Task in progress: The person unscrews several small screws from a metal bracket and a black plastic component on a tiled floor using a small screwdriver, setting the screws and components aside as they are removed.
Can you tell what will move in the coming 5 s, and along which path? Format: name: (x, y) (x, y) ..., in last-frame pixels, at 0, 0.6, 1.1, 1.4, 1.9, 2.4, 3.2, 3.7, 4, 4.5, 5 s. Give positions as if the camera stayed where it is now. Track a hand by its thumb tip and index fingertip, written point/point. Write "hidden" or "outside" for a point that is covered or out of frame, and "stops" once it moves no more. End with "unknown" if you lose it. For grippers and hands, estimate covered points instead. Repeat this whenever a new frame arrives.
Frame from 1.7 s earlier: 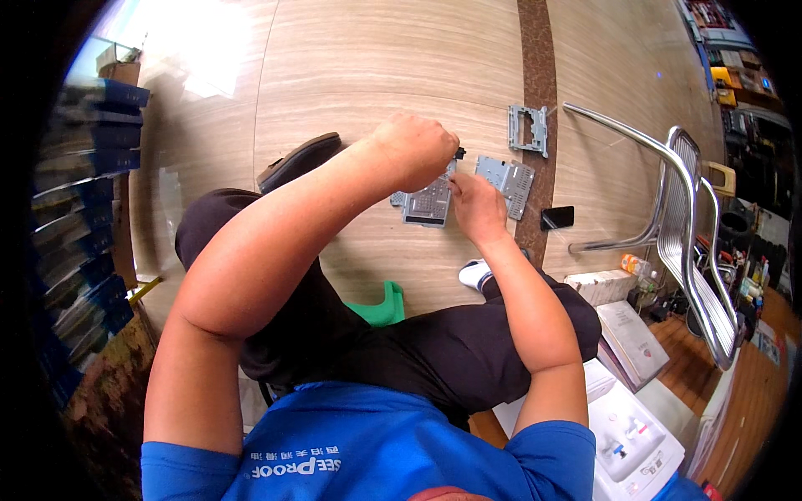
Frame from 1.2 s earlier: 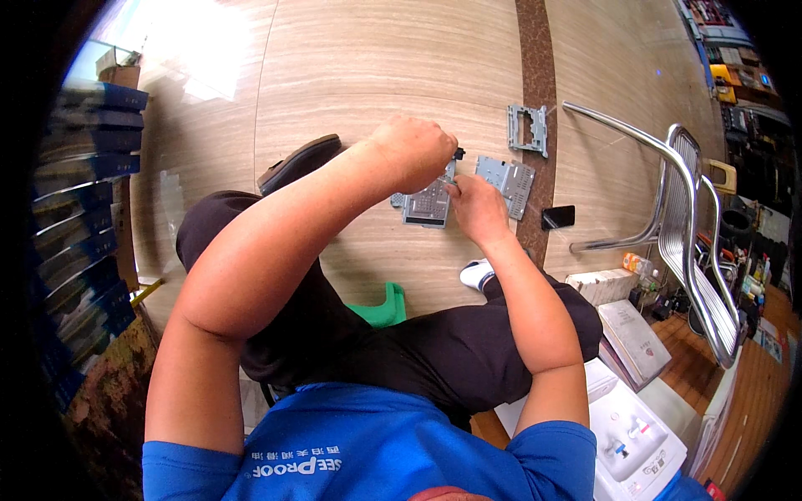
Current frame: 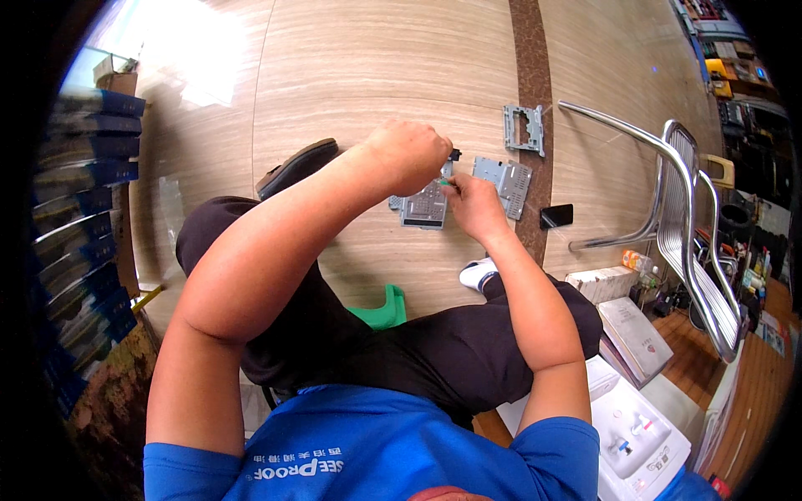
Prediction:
left hand: (431, 176)/(428, 156) (426, 184)/(423, 163) (425, 183)/(423, 162) (426, 184)/(425, 164) (427, 185)/(426, 165) (426, 187)/(424, 165) (427, 189)/(425, 167) (430, 190)/(426, 170) stops

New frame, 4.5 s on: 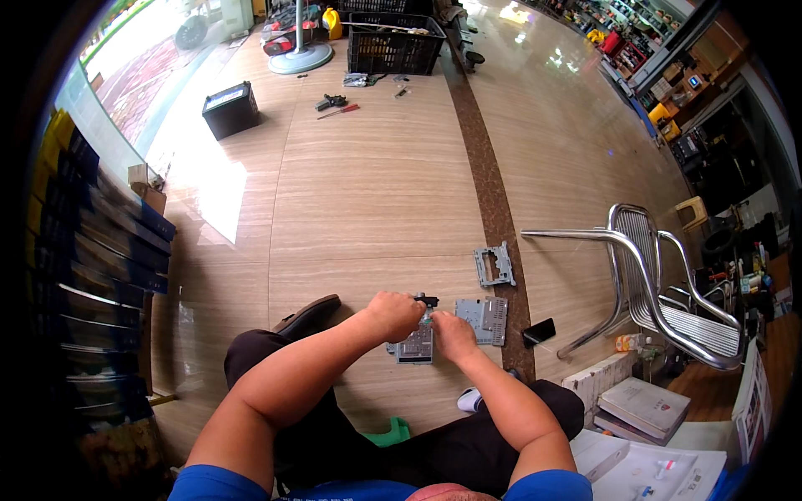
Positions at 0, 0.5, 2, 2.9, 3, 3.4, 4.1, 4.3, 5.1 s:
small green-handled screwdriver: (427, 317) (428, 317) (429, 317) (429, 317) (429, 317) (429, 316) (423, 314) (427, 313) (477, 295)

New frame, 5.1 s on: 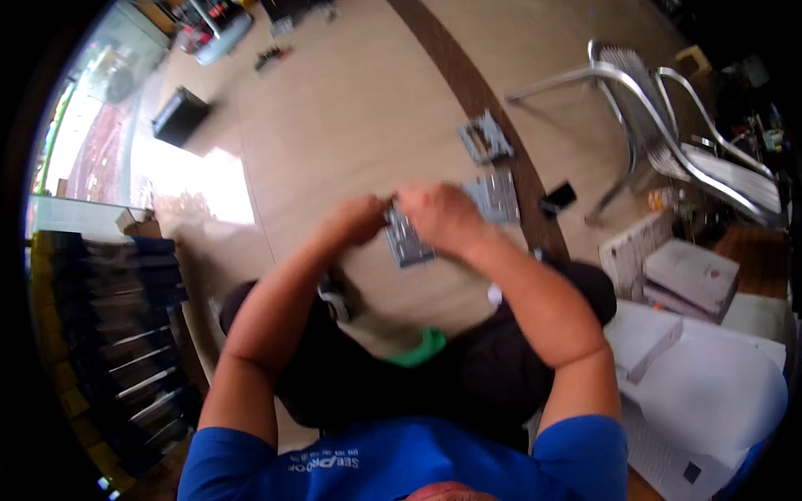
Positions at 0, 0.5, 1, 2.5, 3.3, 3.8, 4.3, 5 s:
small green-handled screwdriver: (439, 168) (471, 114) (427, 169) (406, 226) (412, 229) (412, 220) (409, 226) (396, 211)
left hand: (389, 223)/(388, 211) (392, 228)/(392, 210) (395, 233)/(386, 223) (401, 240)/(394, 230) (401, 238)/(396, 229) (398, 237)/(392, 228) (402, 238)/(395, 227) (409, 231)/(404, 220)
right hand: (408, 204)/(406, 199) (455, 126)/(465, 116) (428, 180)/(431, 162) (420, 234)/(411, 229) (421, 239)/(414, 228) (423, 230)/(420, 220) (418, 238)/(419, 230) (411, 220)/(402, 213)

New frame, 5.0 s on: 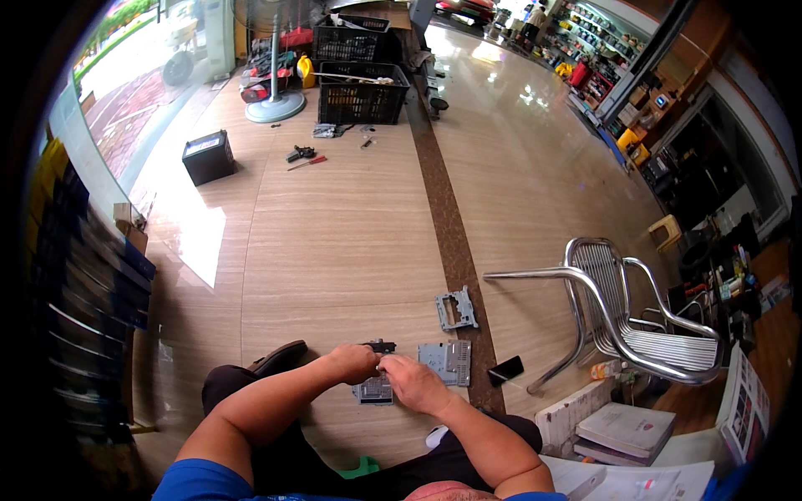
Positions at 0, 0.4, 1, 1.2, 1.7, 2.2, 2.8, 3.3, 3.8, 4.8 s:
small green-handled screwdriver: (380, 363) (387, 363) (385, 379) (385, 383) (389, 384) (380, 374) (379, 374) (384, 382) (385, 383) hidden
left hand: (378, 376)/(375, 365) (377, 371)/(375, 370) (367, 369)/(367, 368) (365, 368)/(366, 368) (360, 362)/(361, 362) (357, 362)/(357, 362) (371, 372)/(361, 366) (381, 380)/(367, 371) (382, 376)/(378, 374) (352, 354)/(357, 356)
right hand: (390, 374)/(384, 367) (393, 376)/(390, 367) (394, 389)/(390, 381) (394, 394)/(391, 386) (397, 392)/(395, 389) (391, 393)/(385, 380) (387, 398)/(384, 380) (389, 399)/(390, 391) (388, 400)/(394, 395) (424, 375)/(421, 365)

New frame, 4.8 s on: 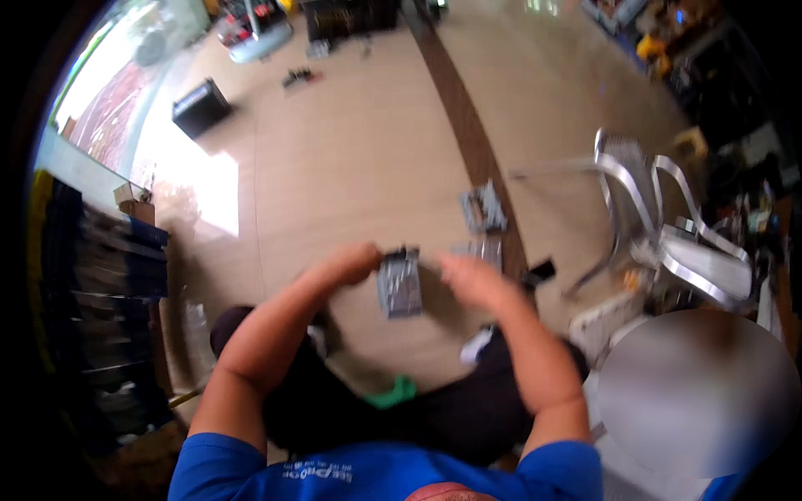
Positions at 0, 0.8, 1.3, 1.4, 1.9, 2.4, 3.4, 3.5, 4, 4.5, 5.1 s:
small green-handled screwdriver: hidden hidden hidden hidden hidden (446, 226) (411, 246) (408, 249) (403, 254) (400, 245) (399, 243)
left hand: (365, 265)/(371, 266) (372, 284)/(362, 278) (377, 287)/(368, 279) (374, 287)/(366, 279) (370, 292)/(362, 283) (426, 230)/(425, 238) (409, 248)/(411, 261) (407, 252)/(409, 264) (397, 258)/(403, 265) (394, 243)/(399, 248) (392, 236)/(397, 246)
right hand: (445, 278)/(440, 267) (458, 287)/(460, 288) (450, 276)/(453, 274) (448, 276)/(450, 273) (443, 270)/(445, 269) (430, 236)/(428, 235) (410, 255)/(412, 248) (409, 258)/(412, 250) (399, 266)/(405, 249) (399, 250)/(400, 238) (400, 246)/(400, 238)

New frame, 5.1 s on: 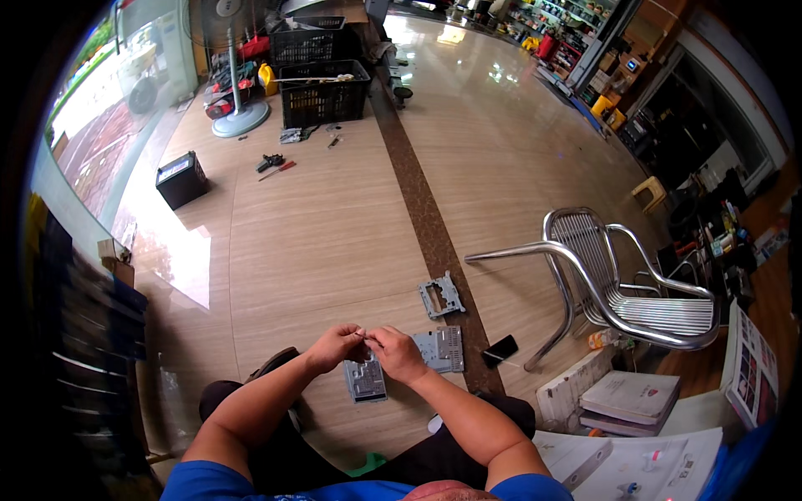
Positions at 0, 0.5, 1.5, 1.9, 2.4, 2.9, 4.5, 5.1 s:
small green-handled screwdriver: (367, 338) (366, 337) (371, 340) (387, 336) (378, 357) (374, 363) stops
left hand: (362, 332)/(366, 340) (365, 333)/(369, 344) (367, 334)/(370, 345) (340, 292)/(346, 300) (343, 328)/(343, 325) (339, 327)/(345, 324) (355, 338)/(349, 331) (353, 337)/(348, 330)
right hand: (369, 341)/(368, 334) (369, 342)/(371, 337) (371, 343)/(373, 337) (382, 342)/(386, 339) (374, 364)/(378, 361) (373, 370)/(377, 367) stops

